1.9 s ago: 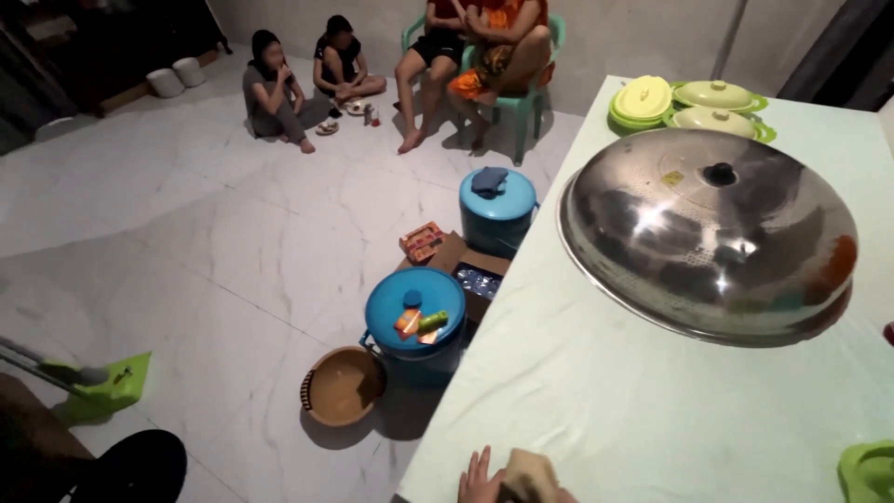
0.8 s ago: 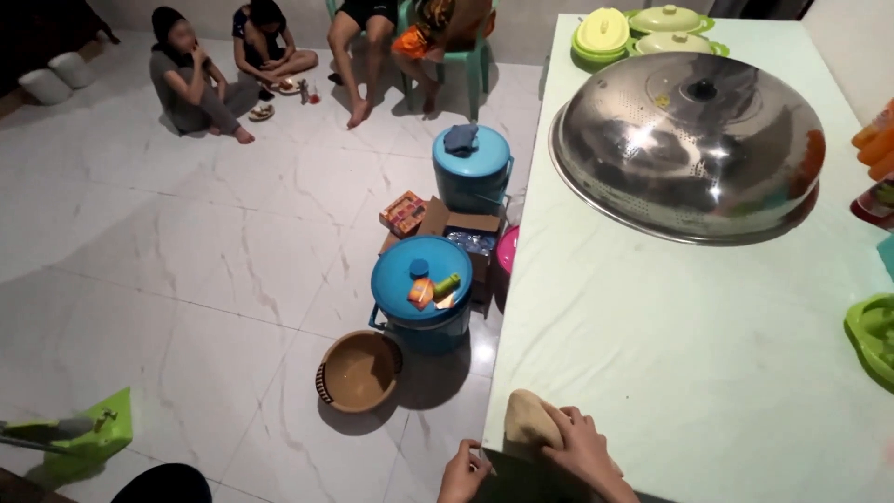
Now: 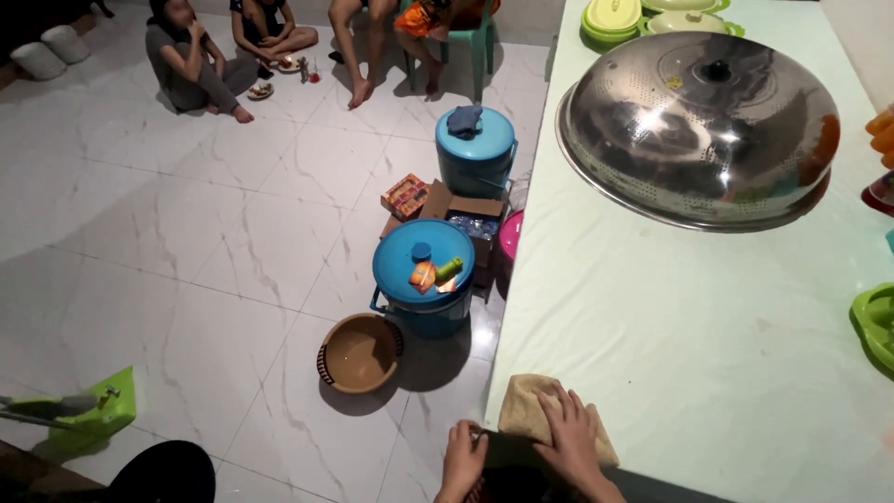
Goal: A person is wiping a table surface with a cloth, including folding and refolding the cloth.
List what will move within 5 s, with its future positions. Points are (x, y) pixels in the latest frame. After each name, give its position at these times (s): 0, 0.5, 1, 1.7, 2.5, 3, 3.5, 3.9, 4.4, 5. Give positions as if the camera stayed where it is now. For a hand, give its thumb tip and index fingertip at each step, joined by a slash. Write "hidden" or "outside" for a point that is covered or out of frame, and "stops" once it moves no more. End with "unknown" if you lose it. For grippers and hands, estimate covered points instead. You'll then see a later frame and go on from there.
tan wiping cloth: (545, 415) (520, 413) (518, 382) (666, 405) (683, 396) (695, 393) (736, 381) (762, 409) (706, 415) (702, 420)
left hand: (485, 434)/(479, 427) (492, 436)/(480, 377) (482, 374)/(476, 359) (699, 393)/(668, 334) (707, 367)/(706, 349) (717, 402)/(699, 376) (696, 391)/(671, 341) (765, 430)/(765, 385) (679, 424)/(696, 402) (724, 424)/(721, 422)
right hand: (530, 446)/(538, 391) (530, 433)/(516, 399) (579, 395)/(551, 357) (688, 395)/(670, 369) (706, 401)/(682, 375) (725, 381)/(716, 391) (809, 372)/(799, 387) (785, 400)/(781, 417) (747, 442)/(734, 421) (703, 445)/(680, 415)

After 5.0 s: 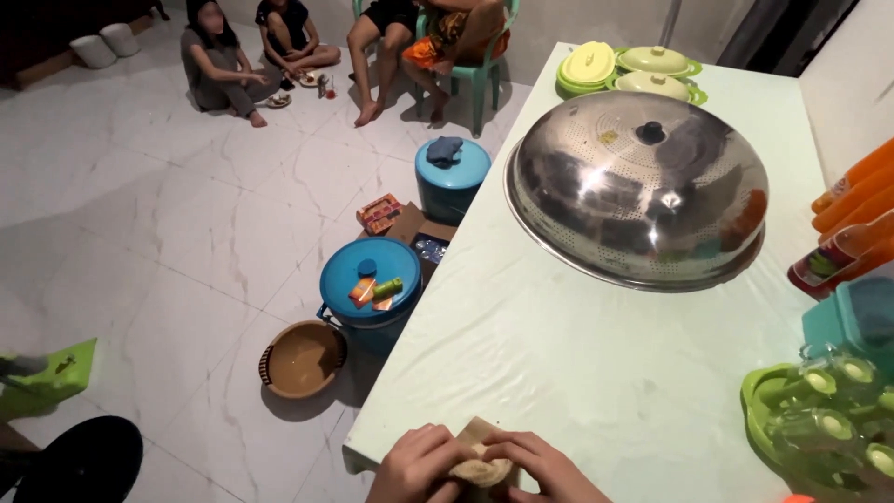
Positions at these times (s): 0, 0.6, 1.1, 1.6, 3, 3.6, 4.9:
tan wiping cloth: (482, 461) (482, 464) (508, 439) (512, 346) (489, 424) (488, 421) (495, 461)
left hand: (469, 463)/(475, 462) (434, 450)/(450, 455) (434, 425)/(441, 422) (417, 387)/(443, 358) (413, 482)/(403, 496) (430, 498)/(400, 458) (427, 452)/(406, 433)
right hand: (498, 489)/(484, 456) (546, 463)/(541, 482) (584, 419)/(580, 438) (630, 374)/(617, 359) (567, 472)/(584, 486) outside/(568, 475) (556, 439)/(576, 447)

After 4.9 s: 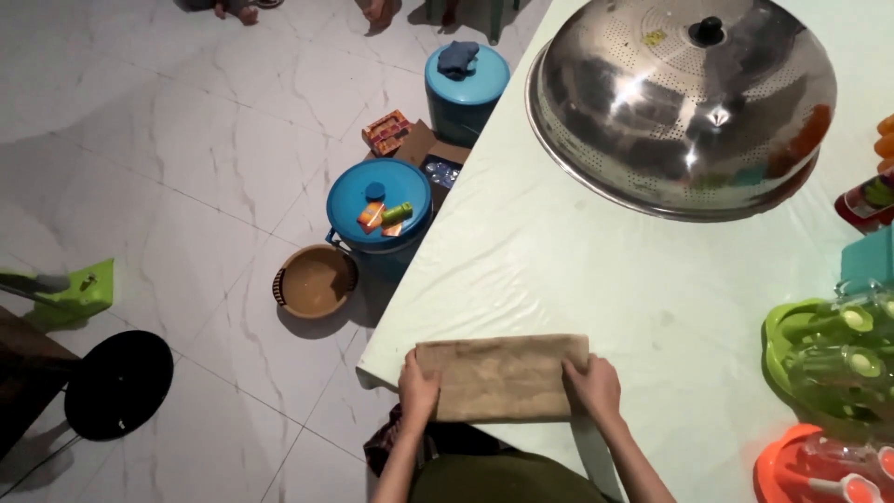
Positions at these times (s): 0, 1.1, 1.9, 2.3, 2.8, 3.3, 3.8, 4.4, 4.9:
tan wiping cloth: (503, 379) (490, 356) (467, 367) (461, 357) (464, 352) (467, 360) (468, 352) (465, 366) (467, 358)
left hand: (437, 369)/(417, 351) (455, 350)/(471, 353) (433, 384)/(447, 364) (468, 426)/(464, 379) (462, 410)/(465, 401) (459, 385)/(452, 370) (450, 364)/(443, 360) (448, 424)/(442, 364) (447, 416)/(448, 356)
right hand: (565, 361)/(583, 369) (543, 346)/(533, 351) (480, 455)/(471, 446) (498, 404)/(481, 391) (503, 384)/(506, 337) (499, 369)/(499, 357) (501, 347)/(510, 325) (504, 366)/(504, 332) (506, 397)/(491, 344)

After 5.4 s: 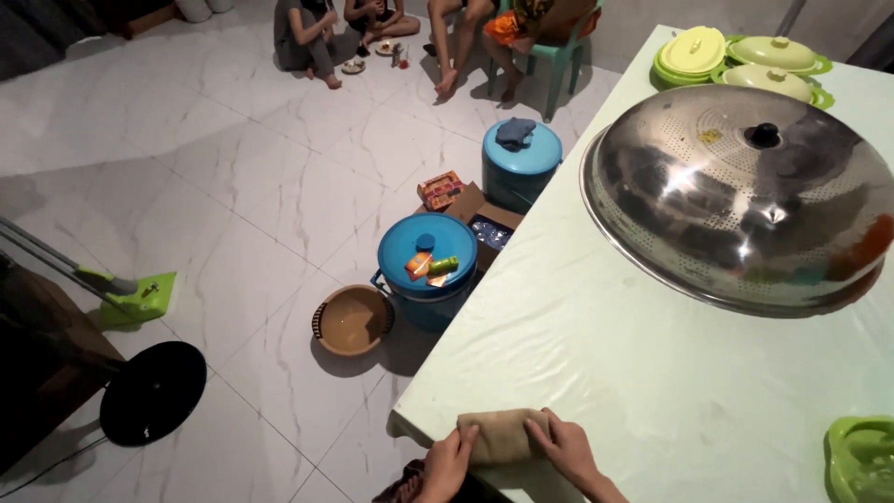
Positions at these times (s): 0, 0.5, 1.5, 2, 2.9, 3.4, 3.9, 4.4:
tan wiping cloth: (501, 436) (496, 422) (480, 432) (499, 449) (763, 414) (521, 384) (774, 358) (462, 309)
left hand: (476, 426)/(469, 441) (478, 422)/(461, 421) (475, 451)/(457, 450) (493, 451)/(493, 440) (475, 395)/(438, 347) (472, 399)/(435, 352) (472, 398)/(434, 356) (469, 406)/(430, 362)
right hand: (528, 422)/(545, 435) (516, 395)/(530, 407) (492, 467)/(482, 402) (509, 464)/(487, 424) (737, 404)/(770, 396) (513, 366)/(525, 379) (772, 342)/(787, 337) (458, 305)/(457, 295)

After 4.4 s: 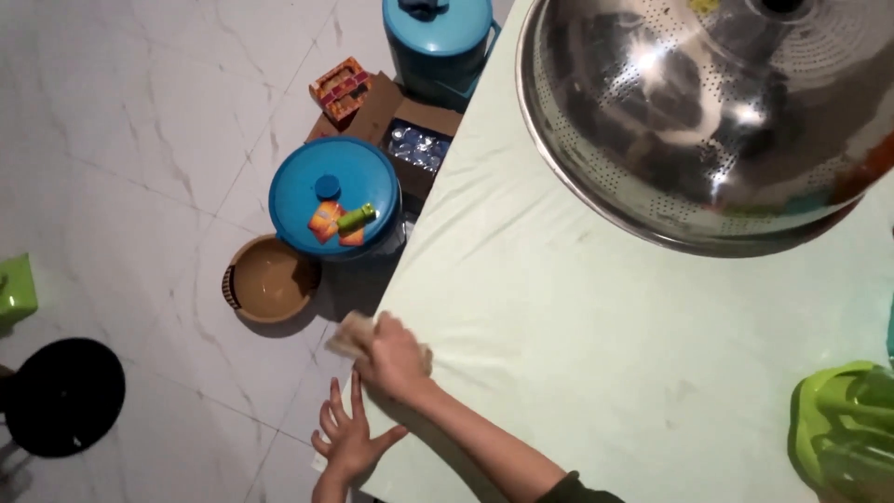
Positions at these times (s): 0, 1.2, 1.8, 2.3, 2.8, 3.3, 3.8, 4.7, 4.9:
tan wiping cloth: (370, 344) (695, 431) outside outside (362, 498) outside outside (390, 457) (406, 438)
left hand: (410, 427)/(354, 379) (364, 393)/(353, 369) (345, 439)/(338, 407) (338, 436)/(339, 409) outside/(311, 491) outside outside (350, 464)/(334, 422) (340, 443)/(352, 427)
right hand: (363, 342)/(361, 323) (679, 432)/(707, 413) outside/(366, 502) outside outside/(359, 477) outside/(346, 501) outside/(277, 502) (370, 457)/(372, 435) (361, 447)/(373, 431)

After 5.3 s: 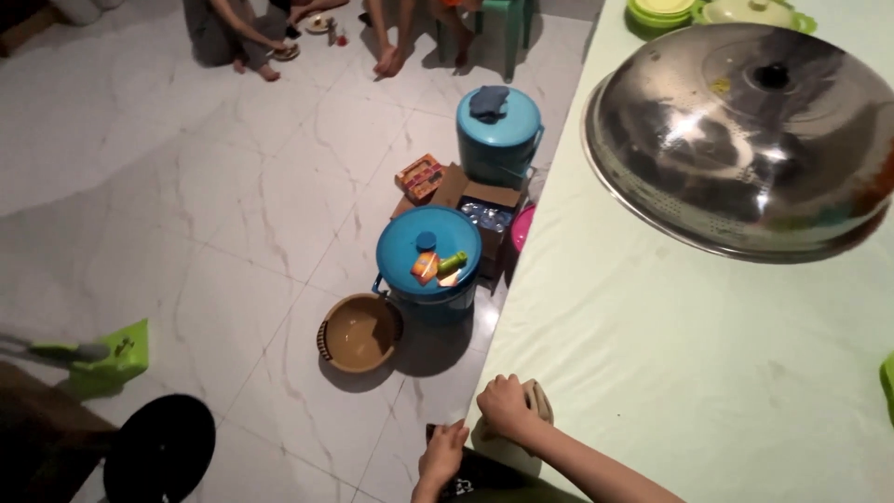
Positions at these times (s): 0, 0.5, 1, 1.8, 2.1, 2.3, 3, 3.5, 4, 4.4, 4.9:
tan wiping cloth: (525, 408) (526, 409) (528, 413) (731, 367) (601, 353) (491, 401) (499, 397) (690, 368) (521, 361) (680, 306) (548, 268)
left hand: (464, 425)/(465, 420) (464, 421)/(466, 415) (466, 422)/(466, 415) (462, 418)/(464, 411) (463, 414)/(466, 411) (460, 422)/(459, 411) (374, 243)/(370, 223) (512, 388)/(470, 359) (509, 393)/(472, 361) (511, 391)/(472, 366) (510, 394)/(471, 371)
right hand: (482, 422)/(494, 411) (483, 421)/(494, 411) (511, 421)/(502, 404) (711, 366)/(730, 348) (595, 338)/(608, 340) (480, 402)/(480, 377) (504, 411)/(486, 375) (680, 363)/(698, 356) (518, 363)/(517, 340) (672, 302)/(686, 295) (542, 259)/(539, 261)

